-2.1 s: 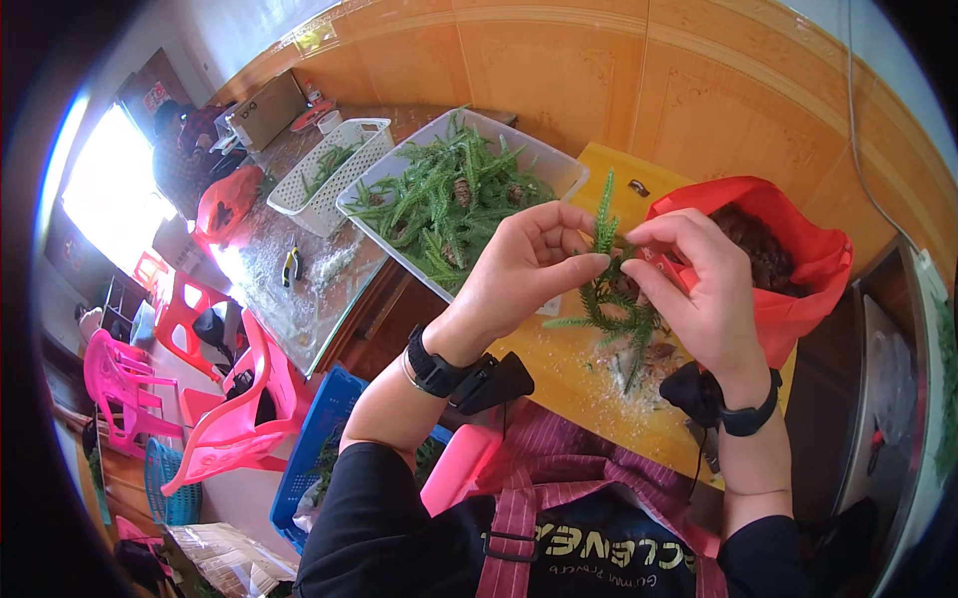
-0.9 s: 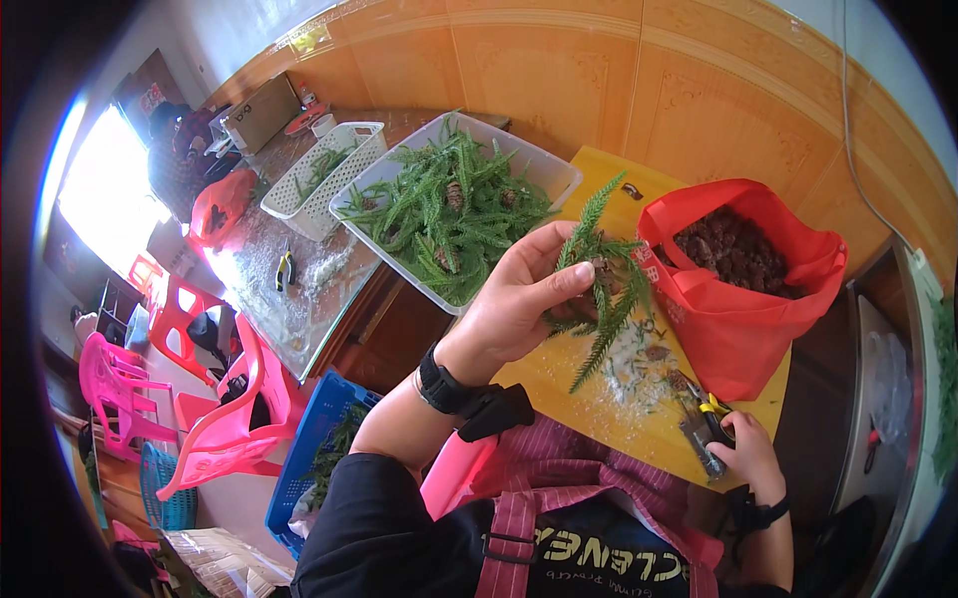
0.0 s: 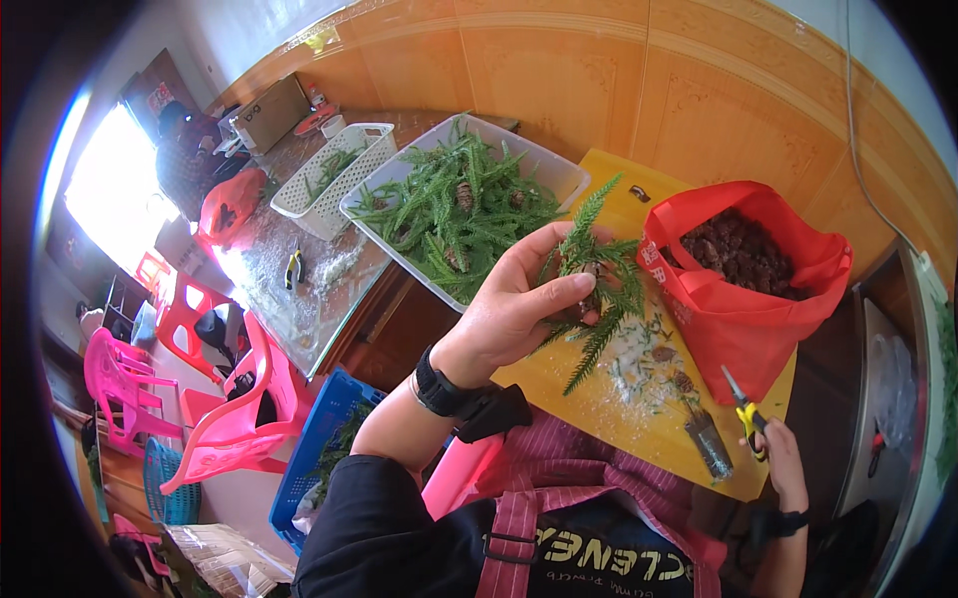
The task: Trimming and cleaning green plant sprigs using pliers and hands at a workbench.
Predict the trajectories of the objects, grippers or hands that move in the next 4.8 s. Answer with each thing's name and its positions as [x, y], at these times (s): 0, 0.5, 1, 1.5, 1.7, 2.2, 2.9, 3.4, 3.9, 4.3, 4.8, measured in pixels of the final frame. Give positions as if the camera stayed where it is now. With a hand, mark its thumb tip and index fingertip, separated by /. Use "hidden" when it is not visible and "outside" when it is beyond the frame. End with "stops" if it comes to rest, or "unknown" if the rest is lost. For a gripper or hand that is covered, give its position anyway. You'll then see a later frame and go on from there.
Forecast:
green fir sprig with pine cone: [590, 280] [625, 279] [625, 281] [627, 293] [626, 298] [631, 308] [631, 298] [630, 312] stops
yellow and black needle-nose pliers: [748, 416] [733, 346] [714, 327] [722, 322] [726, 321] [731, 324] [723, 335] [721, 335] [714, 340] stops
left hand: [592, 275]/[605, 235] [635, 300]/[621, 258] [642, 303]/[627, 259] [636, 305]/[634, 263] [627, 291]/[635, 260] [630, 289]/[647, 273] [638, 289]/[617, 282] [626, 301]/[640, 280] stops
right hand: [761, 430]/[760, 434] [728, 405]/[744, 374] [706, 388]/[732, 359] [717, 376]/[749, 358] [730, 372]/[755, 352] [732, 383]/[755, 345] [729, 386]/[756, 364] [727, 391]/[740, 369] [714, 394]/[729, 371] stops

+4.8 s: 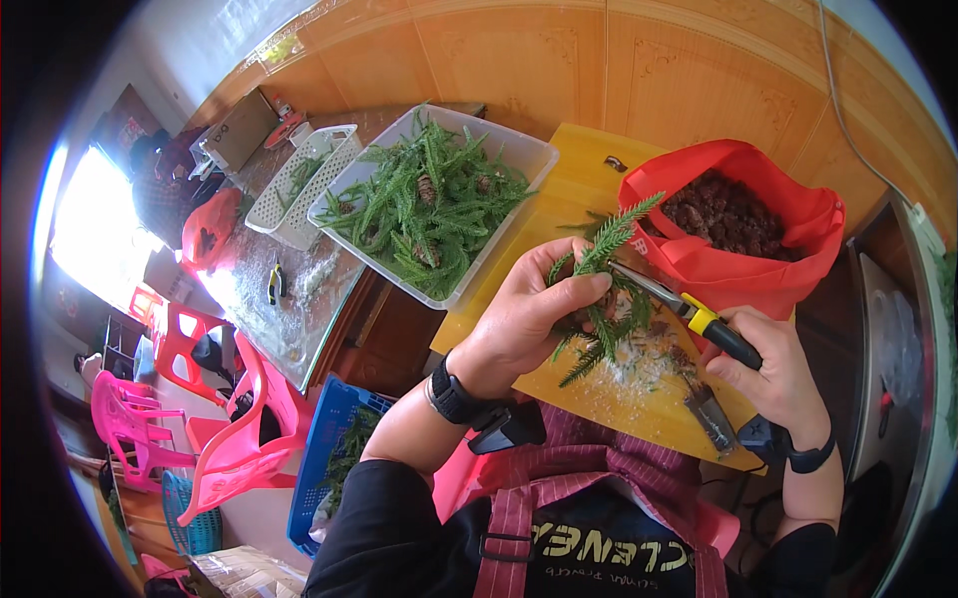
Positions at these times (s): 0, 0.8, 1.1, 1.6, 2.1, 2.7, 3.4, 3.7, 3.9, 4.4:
green fir sprig with pine cone: [602, 292] [598, 292] [595, 291] [599, 292] [598, 292] [595, 288] [584, 280] [510, 231] [352, 183] [371, 189]
yellow and black needle-nose pliers: [699, 315] [697, 313] [699, 313] [702, 314] [703, 315] [718, 315] [742, 322] [761, 331] [773, 330] [798, 340]
left hand: [596, 287]/[609, 255] [573, 279]/[604, 247] [583, 291]/[601, 243] [588, 295]/[602, 246] [589, 291]/[603, 244] [578, 281]/[600, 240] [567, 264]/[570, 248] [514, 232]/[502, 218] [365, 177]/[351, 175] [367, 193]/[345, 172]
right hand: [705, 373]/[721, 348] [709, 368]/[711, 337] [707, 369]/[713, 335] [709, 371]/[720, 346] [709, 372]/[717, 345] [721, 374]/[726, 331] [747, 372]/[746, 341] [759, 372]/[758, 349] [776, 370]/[771, 348] [795, 377]/[790, 357]

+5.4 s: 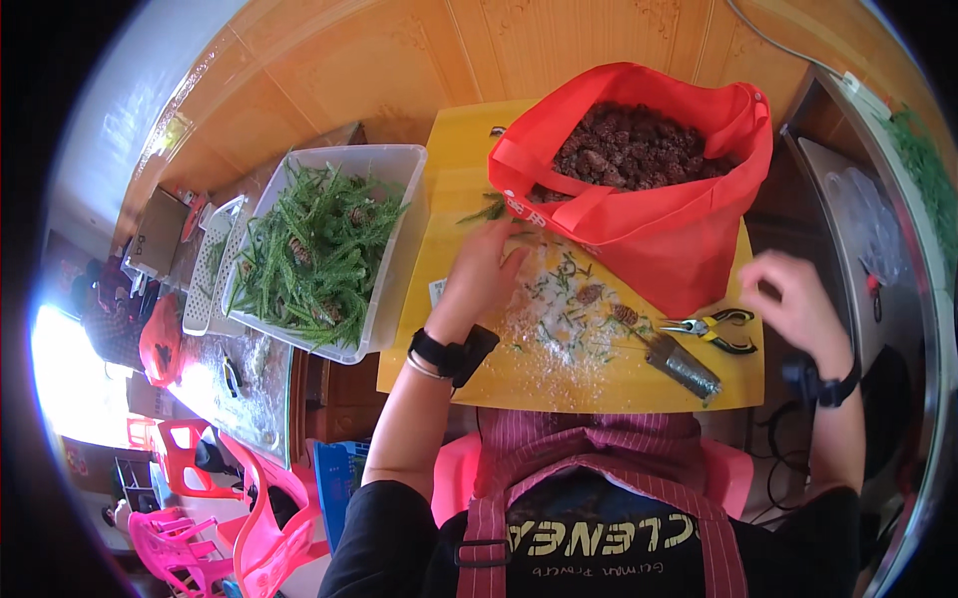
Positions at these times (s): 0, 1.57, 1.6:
left hand: [525, 257]/[520, 232] [589, 348]/[588, 343] [587, 348]/[586, 342]
right hand: [748, 297]/[754, 288] [644, 325]/[628, 294] [640, 333]/[625, 302]

